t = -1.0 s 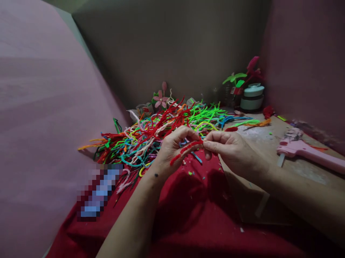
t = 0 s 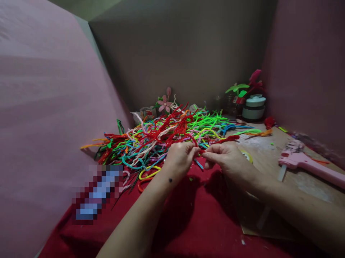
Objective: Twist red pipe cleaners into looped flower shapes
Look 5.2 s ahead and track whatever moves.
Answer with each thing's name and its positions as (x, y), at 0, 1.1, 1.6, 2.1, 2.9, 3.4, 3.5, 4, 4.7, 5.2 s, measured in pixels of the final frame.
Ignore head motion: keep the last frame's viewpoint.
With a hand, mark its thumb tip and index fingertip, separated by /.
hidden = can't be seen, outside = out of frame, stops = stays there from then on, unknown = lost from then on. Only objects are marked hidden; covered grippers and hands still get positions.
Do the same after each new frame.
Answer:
red pipe cleaner: (201, 152) (199, 153) (200, 154) (203, 153) (198, 155) (206, 147) (210, 146) (215, 148) (217, 146) (220, 146)
left hand: (200, 149)/(196, 160) (199, 148)/(198, 157) (200, 146)/(201, 152) (205, 146)/(205, 151) (201, 143)/(199, 154) (207, 145)/(205, 154) (213, 155)/(208, 162) (215, 162)/(214, 159) (212, 152)/(210, 146) (217, 157)/(222, 154)
right hand: (203, 154)/(206, 165) (202, 157)/(204, 166) (201, 155)/(205, 163) (199, 157)/(202, 165) (197, 159)/(198, 166) (204, 149)/(211, 159) (208, 145)/(212, 153) (212, 141)/(212, 145) (216, 140)/(218, 140) (214, 141)/(216, 141)

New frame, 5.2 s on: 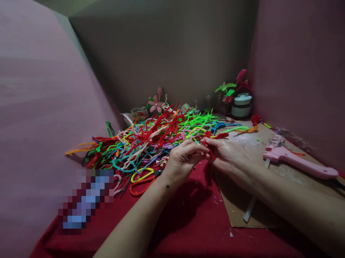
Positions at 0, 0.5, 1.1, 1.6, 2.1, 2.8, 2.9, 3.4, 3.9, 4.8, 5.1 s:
red pipe cleaner: (209, 145) (208, 148) (200, 141) (198, 143) (195, 147) (197, 146) (199, 144) (198, 143) (200, 150) (198, 144) (198, 146)
left hand: (206, 155)/(210, 153) (205, 162)/(213, 165) (199, 153)/(205, 150) (193, 149)/(197, 148) (189, 154)/(192, 157) (195, 155)/(195, 154) (196, 153)/(195, 149) (192, 151)/(194, 154) (193, 157)/(198, 149) (199, 150)/(192, 153) (196, 152)/(195, 154)
right hand: (204, 140)/(206, 140) (201, 144)/(204, 146) (198, 145)/(199, 147) (197, 148)/(197, 146) (195, 155)/(199, 154) (196, 149)/(199, 151) (198, 146)/(201, 148) (198, 147)/(201, 149) (196, 153)/(198, 157) (196, 149)/(198, 153) (197, 152)/(198, 152)

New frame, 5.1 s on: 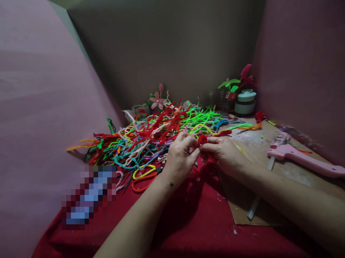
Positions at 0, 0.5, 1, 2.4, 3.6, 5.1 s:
right hand: (200, 148)/(201, 149) (202, 145)/(206, 148) (201, 145)/(205, 149) (201, 141)/(203, 141) (200, 143)/(205, 144) unknown

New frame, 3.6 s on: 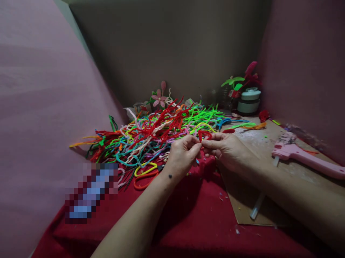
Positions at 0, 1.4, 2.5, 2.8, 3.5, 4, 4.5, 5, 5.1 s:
red pipe cleaner: (203, 138) (201, 141) (199, 145) (199, 145) (197, 145) (198, 148) (197, 150) (204, 140) (204, 139)
left hand: (203, 144)/(202, 147) (198, 147)/(199, 148) (205, 144)/(201, 148) (201, 143)/(199, 149) (200, 142)/(198, 144) (202, 143)/(199, 148) (198, 148)/(197, 152) (205, 152)/(199, 160) (203, 150)/(199, 158)

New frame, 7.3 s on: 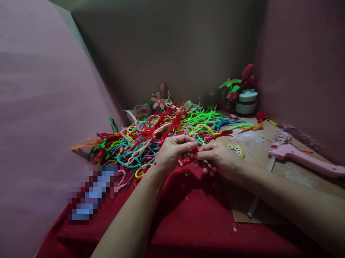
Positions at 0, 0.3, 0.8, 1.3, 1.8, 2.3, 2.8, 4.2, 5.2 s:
red pipe cleaner: (196, 150) (195, 152) (195, 152) (195, 149) (195, 146) (200, 143) (202, 141) (202, 140) (201, 143)
left hand: (199, 145)/(196, 146) (199, 144)/(193, 148) (199, 144)/(190, 149) (199, 147)/(196, 150) (195, 138)/(193, 147) (199, 150)/(195, 154) (196, 147)/(194, 153) (200, 141)/(198, 145) (203, 148)/(199, 149)
right hand: (195, 157)/(198, 161) (194, 160)/(197, 164) (193, 160)/(198, 166) (196, 157)/(199, 161) (195, 151)/(199, 158) (198, 148)/(200, 150) (198, 146)/(202, 151) (200, 143)/(201, 143) (200, 145)/(202, 149)

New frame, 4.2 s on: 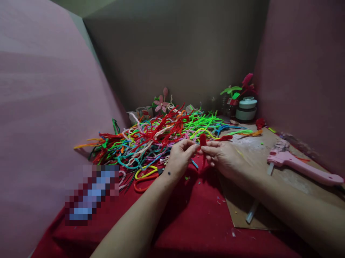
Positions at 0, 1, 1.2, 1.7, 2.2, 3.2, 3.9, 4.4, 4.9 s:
red pipe cleaner: (203, 144) (202, 147) (202, 148) (207, 146) (202, 149) (204, 149) (204, 151) (203, 146) (206, 146)
left hand: (201, 145)/(199, 149) (204, 152)/(200, 153) (203, 152)/(200, 153) (200, 154)/(204, 156) (204, 154)/(200, 158) (202, 157)/(203, 165) (205, 156)/(206, 164) (203, 154)/(205, 162) (205, 158)/(201, 166)
right hand: (201, 147)/(202, 148) (201, 149)/(203, 153) (201, 149)/(203, 154) (202, 150)/(208, 153) (201, 151)/(202, 155) (202, 152)/(206, 156) (201, 144)/(201, 150) (202, 144)/(200, 148) (203, 144)/(203, 146)

